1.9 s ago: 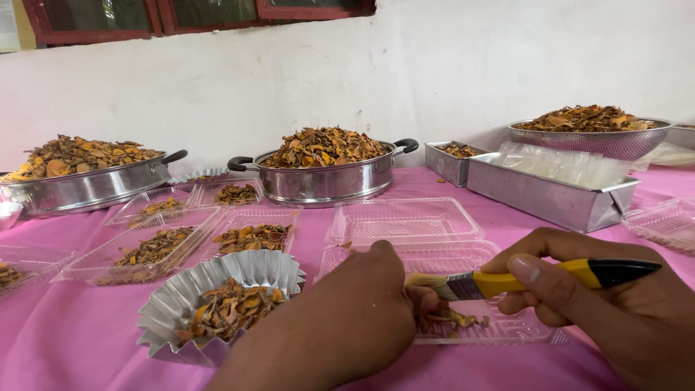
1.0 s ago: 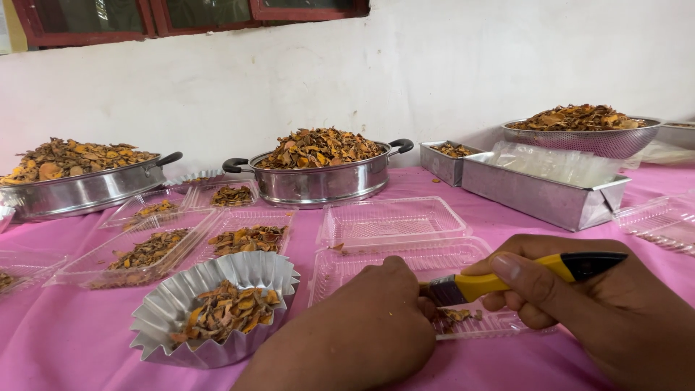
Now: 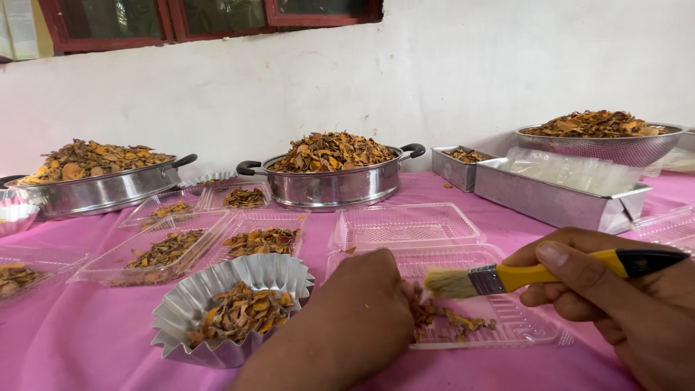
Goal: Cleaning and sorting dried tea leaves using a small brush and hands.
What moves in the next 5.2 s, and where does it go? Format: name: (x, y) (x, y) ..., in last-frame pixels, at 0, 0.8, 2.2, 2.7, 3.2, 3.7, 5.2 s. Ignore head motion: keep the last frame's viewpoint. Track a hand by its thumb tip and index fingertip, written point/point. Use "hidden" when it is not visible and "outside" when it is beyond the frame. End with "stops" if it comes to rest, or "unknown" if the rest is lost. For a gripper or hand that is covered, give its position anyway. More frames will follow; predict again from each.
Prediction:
yellow and black handled brush: (548, 273) (524, 305) (516, 290) (522, 288) (554, 271) (558, 237) (574, 187)
bunch of dried tea leaves: (420, 305) (410, 309) hidden hidden (432, 300) (407, 230) (408, 248)
left hand: (392, 287)/(393, 301) (394, 321)/(383, 315) (422, 321)/(407, 330) (414, 315)/(402, 322) (423, 286)/(405, 307) (401, 206)/(397, 237) (419, 257)/(396, 288)
right hand: (550, 240)/(510, 259) (513, 290)/(477, 301) (516, 265)/(469, 294) (520, 263)/(476, 288) (563, 237)/(519, 249) (572, 196)/(512, 209) (580, 167)/(533, 188)

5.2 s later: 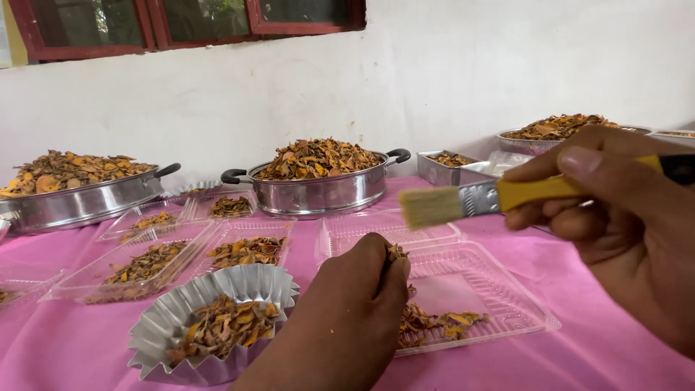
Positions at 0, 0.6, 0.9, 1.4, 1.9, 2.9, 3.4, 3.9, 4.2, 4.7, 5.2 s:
yellow and black handled brush: (554, 189) (547, 206) (549, 210) (536, 259) (558, 177) (517, 205) (540, 195) (517, 257) (520, 267) (514, 294) (552, 223)
bunch of dried tea leaves: (394, 253) (387, 251) (377, 246) (371, 241) (372, 238) (368, 237) (367, 233) (364, 232) (365, 237) (365, 234) (369, 246)
left hand: (405, 261)/(383, 294) (395, 254)/(376, 290) (385, 247)/(367, 286) (372, 251)/(355, 275) (382, 246)/(363, 281) (383, 248)/(362, 282) (370, 238)/(347, 273) (364, 245)/(350, 271) (357, 233)/(328, 269) (356, 230)/(355, 238) (376, 244)/(353, 287)
right hand: (559, 169)/(515, 190) (557, 185)/(517, 204) (562, 190)/(513, 208) (543, 229)/(497, 248) (586, 147)/(540, 172) (550, 158)/(507, 183) (557, 171)/(513, 189) (533, 227)/(488, 243) (544, 245)/(493, 250) (560, 287)/(502, 258) (576, 200)/(531, 214)

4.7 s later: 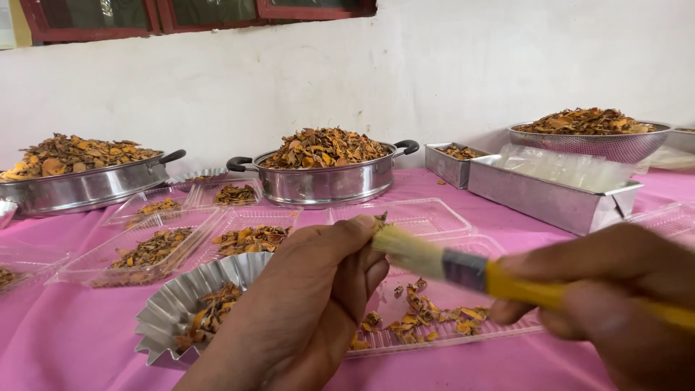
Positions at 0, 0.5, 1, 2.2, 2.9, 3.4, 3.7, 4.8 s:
yellow and black handled brush: (536, 291) (578, 218) (550, 231) (580, 252) (457, 293) (485, 274) (470, 277) (509, 227)
bunch of dried tea leaves: (379, 224) (383, 236) (403, 234) (215, 259) (217, 287) (218, 308) stops
left hand: (370, 220)/(368, 228) (390, 235)/(366, 278) (413, 250)/(386, 281) (200, 255)/(208, 285) (298, 300)/(296, 288) (379, 346)/(349, 322) (382, 349)/(347, 342) (401, 312)/(367, 334)
right hand: (589, 285)/(524, 253) (606, 194)/(554, 208) (588, 193)/(532, 213) (588, 224)/(548, 236) (438, 296)/(408, 303) (485, 283)/(454, 293) (480, 281)/(445, 280) (503, 226)/(471, 230)

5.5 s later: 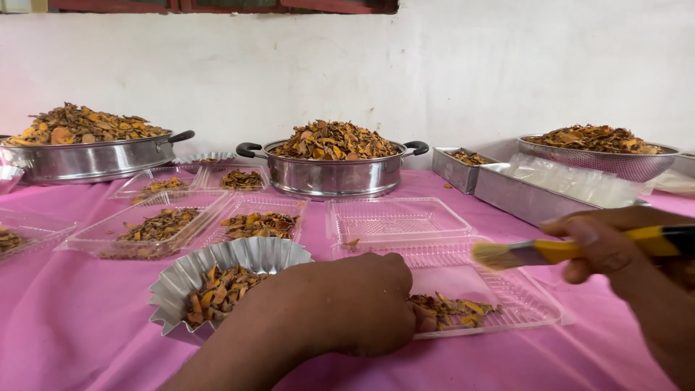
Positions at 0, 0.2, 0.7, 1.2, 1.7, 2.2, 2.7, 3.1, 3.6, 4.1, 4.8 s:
yellow and black handled brush: (586, 248) (618, 272) (593, 278) (563, 281) (536, 274) (537, 287) (557, 301) (551, 287) (525, 287) (549, 276) (553, 244)
bunch of dried tea leaves: (450, 310) (450, 310) (449, 315) (429, 310) (439, 306) (442, 307) (427, 301) (431, 306) (428, 308) (438, 304) (428, 221)
left hand: (421, 318)/(390, 310) (414, 319)/(394, 316) (424, 320)/(403, 321) (424, 319)/(404, 317) (430, 307)/(409, 288) (417, 313)/(416, 302) (398, 312)/(393, 305) (412, 312)/(406, 300) (417, 311)/(405, 303) (422, 313)/(418, 299) (402, 240)/(411, 231)
right hand: (585, 224)/(556, 228) (605, 234)/(587, 256) (573, 239)/(547, 266) (565, 243)/(531, 266) (537, 246)/(505, 267) (534, 264)/(492, 286) (560, 276)/(520, 288) (564, 259)/(518, 269) (525, 259)/(480, 284) (559, 239)/(518, 262) (596, 217)/(548, 222)

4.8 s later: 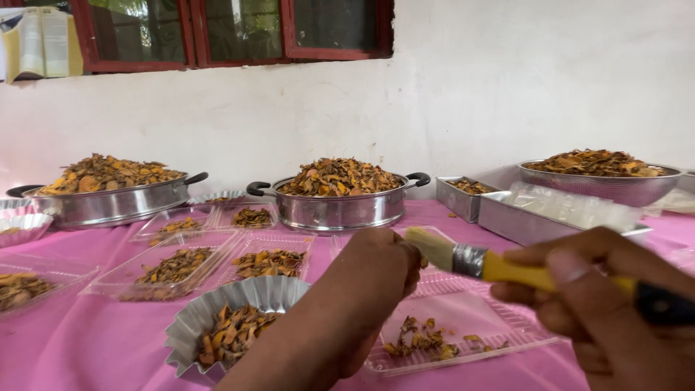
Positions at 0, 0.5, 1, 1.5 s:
yellow and black handled brush: (543, 277) (552, 260) (537, 291) (543, 246)
bunch of dried tea leaves: (419, 261) (394, 253) (400, 249) (398, 243)
left hand: (399, 278)/(407, 269) (390, 249)/(385, 254) (386, 261)/(385, 257) (388, 257)/(388, 262)
right hand: (579, 251)/(537, 256) (572, 241)/(534, 248) (555, 252)/(511, 267) (570, 231)/(528, 237)

